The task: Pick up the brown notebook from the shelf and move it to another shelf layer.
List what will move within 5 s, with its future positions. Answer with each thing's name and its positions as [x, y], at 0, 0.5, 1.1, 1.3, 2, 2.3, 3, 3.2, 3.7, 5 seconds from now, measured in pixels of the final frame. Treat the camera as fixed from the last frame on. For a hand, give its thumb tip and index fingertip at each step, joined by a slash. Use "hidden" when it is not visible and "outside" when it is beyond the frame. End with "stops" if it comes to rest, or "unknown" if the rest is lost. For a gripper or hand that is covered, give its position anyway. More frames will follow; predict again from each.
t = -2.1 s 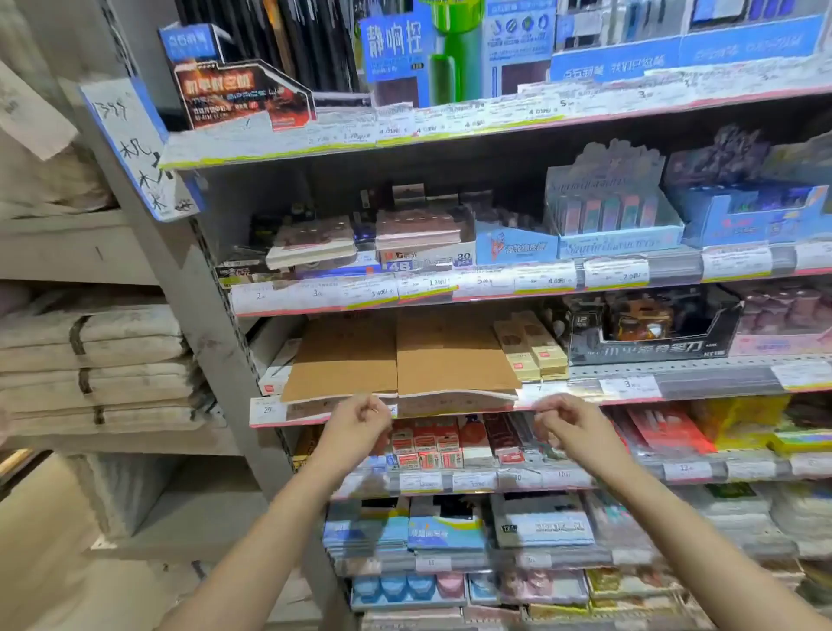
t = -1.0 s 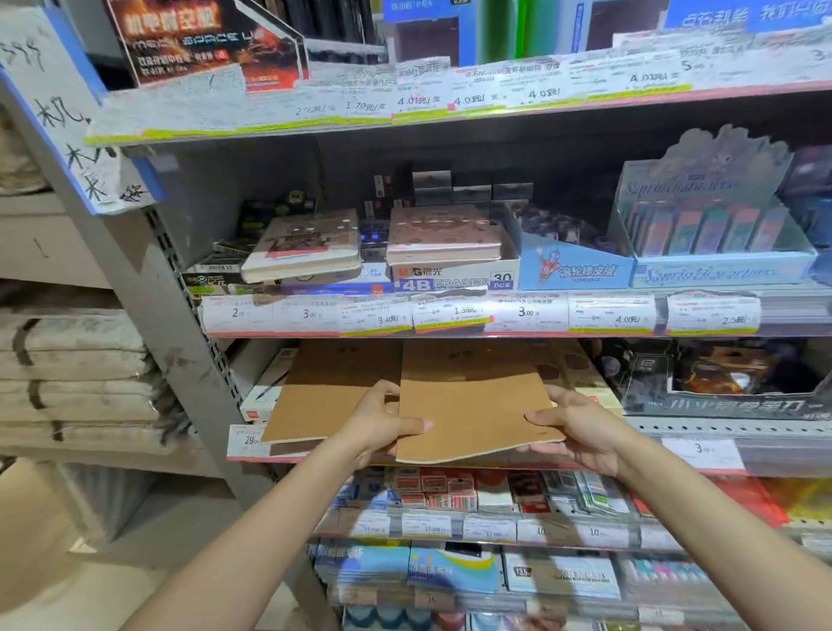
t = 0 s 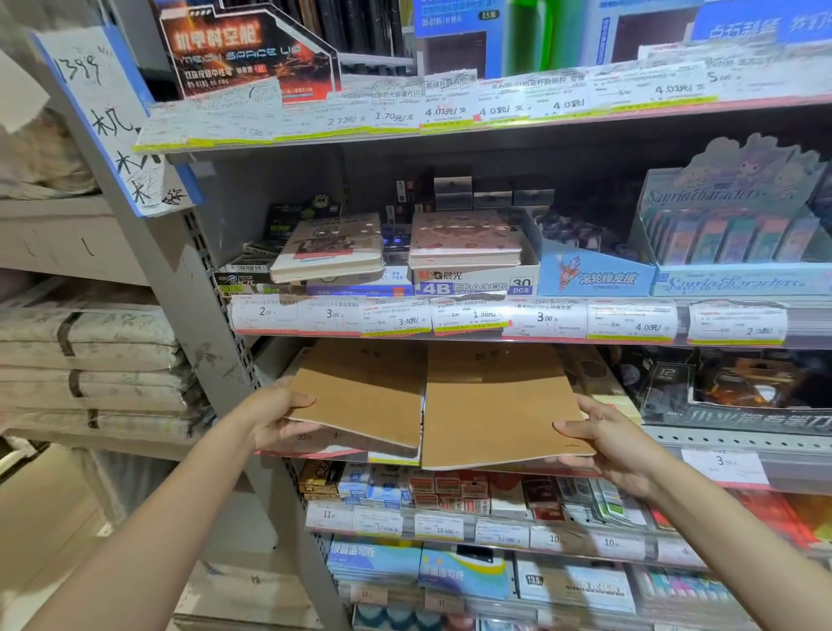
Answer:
brown kraft notebook: [501, 406] [507, 411] [489, 472] [499, 472] hidden hidden hidden hidden hidden hidden
brown kraft notebook: [361, 394] [364, 381] [493, 405] [499, 409] [504, 415] [514, 427] [742, 540] outside hidden hidden
left hand: [314, 403]/[318, 387] [322, 413]/[326, 396] [434, 421]/[427, 407] [451, 431]/[442, 435] [449, 409]/[457, 412] [451, 408]/[459, 405] [630, 485]/[652, 486] [757, 528]/[782, 535] outside unknown
right hand: [549, 426]/[536, 400] [557, 433]/[545, 405] [559, 433]/[545, 418] [568, 424]/[547, 422] [560, 442]/[553, 438] [581, 457]/[567, 446] [828, 586]/[787, 554] outside unknown

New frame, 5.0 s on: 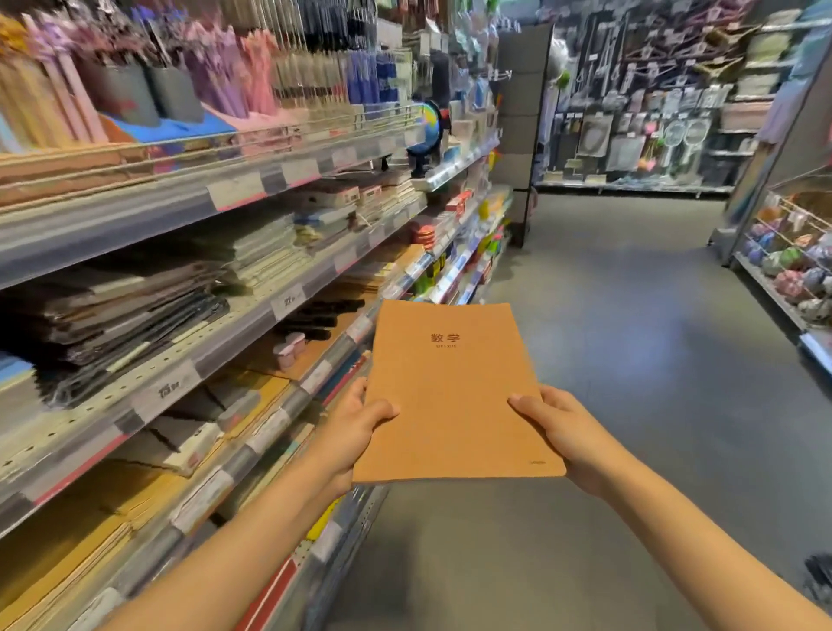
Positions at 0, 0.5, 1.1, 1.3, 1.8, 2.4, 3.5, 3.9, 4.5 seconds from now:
brown kraft notebook: [455, 392] [477, 302] [444, 267] [432, 265] [416, 261] [410, 251] stops
left hand: [397, 406]/[395, 387] [441, 316]/[436, 305] [420, 280]/[410, 278] [413, 279]/[402, 273] [401, 275]/[390, 272] [397, 257]/[388, 260] [416, 254]/[401, 258] [409, 261]/[396, 265] [408, 252]/[394, 252]
right hand: [509, 397]/[492, 398] [512, 297]/[501, 303] [465, 258]/[456, 266] [451, 258]/[442, 261] [429, 250]/[419, 256] [424, 244]/[411, 240] [411, 243]/[412, 245] [421, 253]/[412, 250] [420, 245]/[408, 242]

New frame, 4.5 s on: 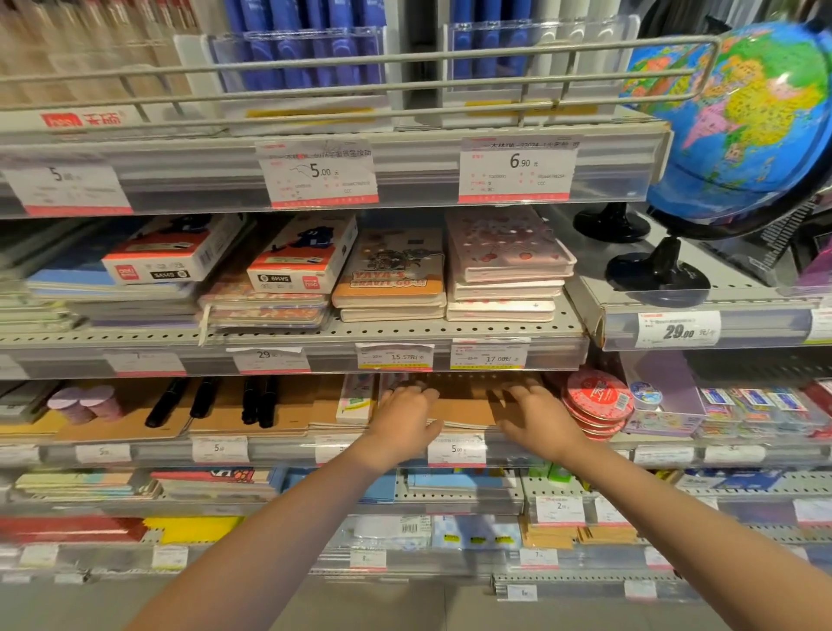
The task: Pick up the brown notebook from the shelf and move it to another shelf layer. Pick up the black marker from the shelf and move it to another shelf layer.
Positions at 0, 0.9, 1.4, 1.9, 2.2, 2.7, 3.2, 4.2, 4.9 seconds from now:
pair of black markers: [183, 399] [183, 399] [204, 394] [198, 392] [194, 390] [125, 426] outside outside outside
pair of black markers: [259, 399] [259, 399] [255, 391] [273, 390] [274, 392] [245, 402] [56, 452] outside outside
left hand: [441, 416]/[435, 389] [197, 406]/[190, 406] [202, 393]/[196, 397] [202, 401]/[208, 403] [198, 410]/[202, 414] [129, 441]/[123, 435] outside outside outside
right hand: [498, 422]/[503, 392] [265, 405]/[280, 398] [227, 396]/[242, 424] [258, 411]/[270, 413] [244, 408]/[258, 396] [208, 416]/[214, 414] [27, 492]/[9, 485] outside outside

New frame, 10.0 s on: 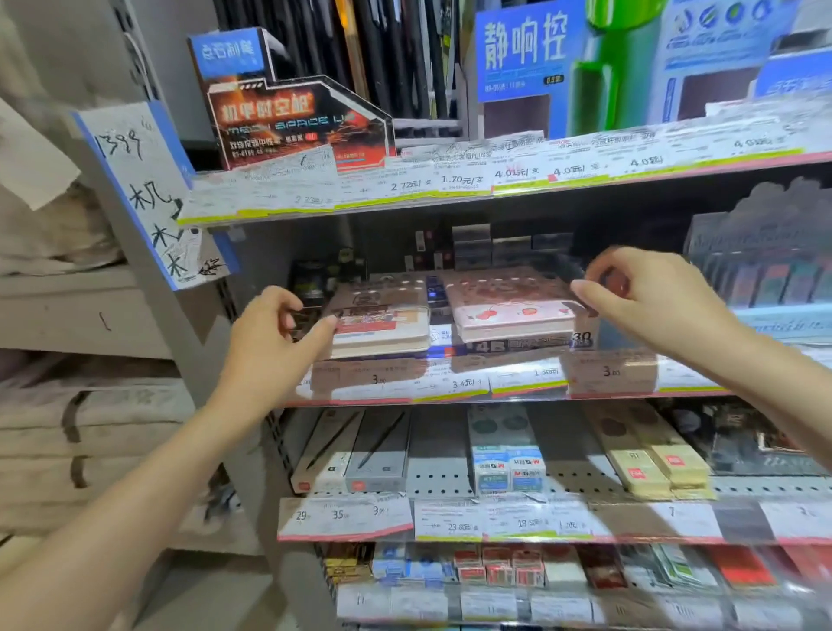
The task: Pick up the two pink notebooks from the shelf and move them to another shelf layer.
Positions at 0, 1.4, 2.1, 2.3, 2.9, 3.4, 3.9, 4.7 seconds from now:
pale pink Yaya's Travel notebook: [377, 316] [391, 347] [641, 386] [824, 407] outside hidden hidden hidden
pink Dessert Fantasy notebook: [510, 303] [553, 328] outside outside hidden hidden hidden hidden
left hand: [334, 313]/[306, 308] [366, 402]/[376, 344] [627, 456]/[607, 363] outside/[770, 379] outside unknown
right hand: [571, 281]/[587, 283] [599, 372]/[581, 367] outside outside unknown

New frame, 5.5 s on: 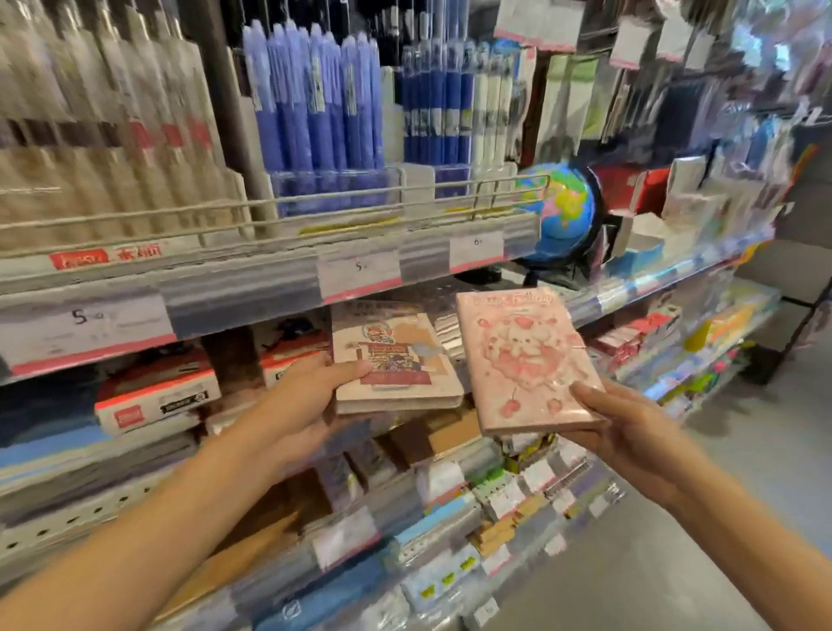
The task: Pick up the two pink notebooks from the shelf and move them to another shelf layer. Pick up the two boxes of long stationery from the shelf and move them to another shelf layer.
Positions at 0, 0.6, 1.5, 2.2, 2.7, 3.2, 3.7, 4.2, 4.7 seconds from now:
pale pink Yaya's Travel notebook: [393, 354] [393, 326] [394, 312] [385, 316] stops
pink Dessert Fantasy notebook: [528, 360] [518, 311] [479, 294] [456, 294] stops
long white stationery box: [341, 481] [341, 481] [341, 481] [341, 481] [341, 481] [341, 481] [336, 473] [340, 479] [301, 537]
long white stationery box: [373, 463] [373, 463] [373, 463] [373, 463] [373, 463] [373, 463] [368, 455] [383, 450] [374, 477]
left hand: [371, 369]/[380, 354] [398, 317]/[353, 331] [447, 340]/[424, 282] [460, 309]/[431, 279] [444, 331]/[427, 313] [365, 467]/[353, 469] [359, 461]/[329, 478] [353, 476]/[338, 480] [314, 550]/[303, 543]
right hand: [563, 384]/[545, 382] [554, 320]/[528, 324] [497, 287]/[492, 296] [463, 305]/[455, 281] [477, 317]/[469, 292] [399, 462]/[402, 468] [357, 468]/[379, 473] [382, 468]/[390, 467] [378, 498]/[376, 480]

